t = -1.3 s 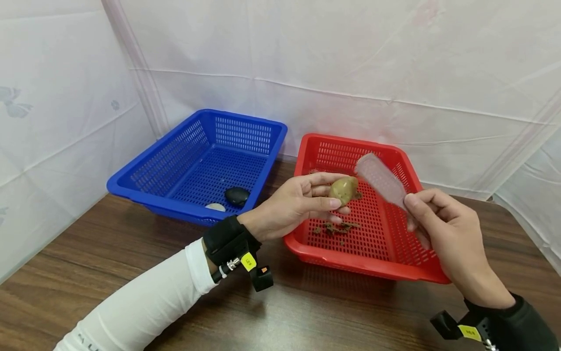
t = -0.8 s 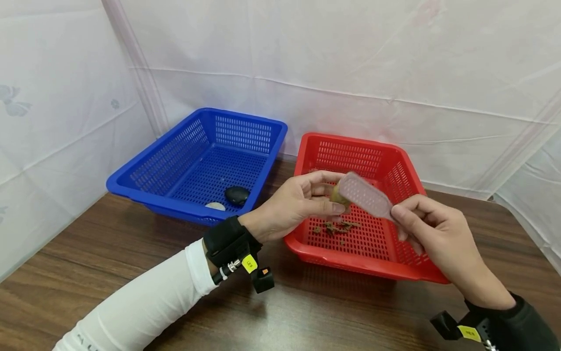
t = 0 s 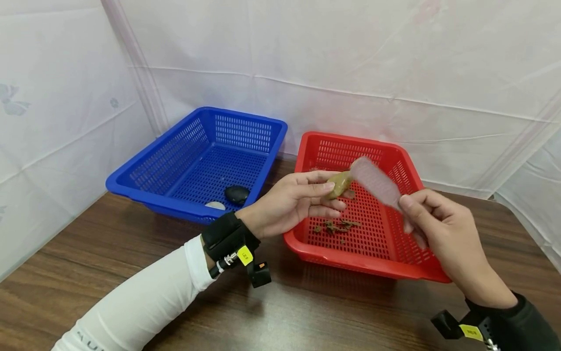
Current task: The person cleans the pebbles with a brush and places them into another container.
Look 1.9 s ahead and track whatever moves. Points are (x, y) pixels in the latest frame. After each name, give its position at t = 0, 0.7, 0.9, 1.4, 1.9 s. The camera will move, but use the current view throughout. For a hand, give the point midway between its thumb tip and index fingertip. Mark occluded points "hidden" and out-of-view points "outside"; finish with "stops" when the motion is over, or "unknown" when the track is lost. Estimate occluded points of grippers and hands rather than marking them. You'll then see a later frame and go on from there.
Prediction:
translucent pink brush: (382, 186) (387, 182) (373, 196) (387, 182) (381, 187)

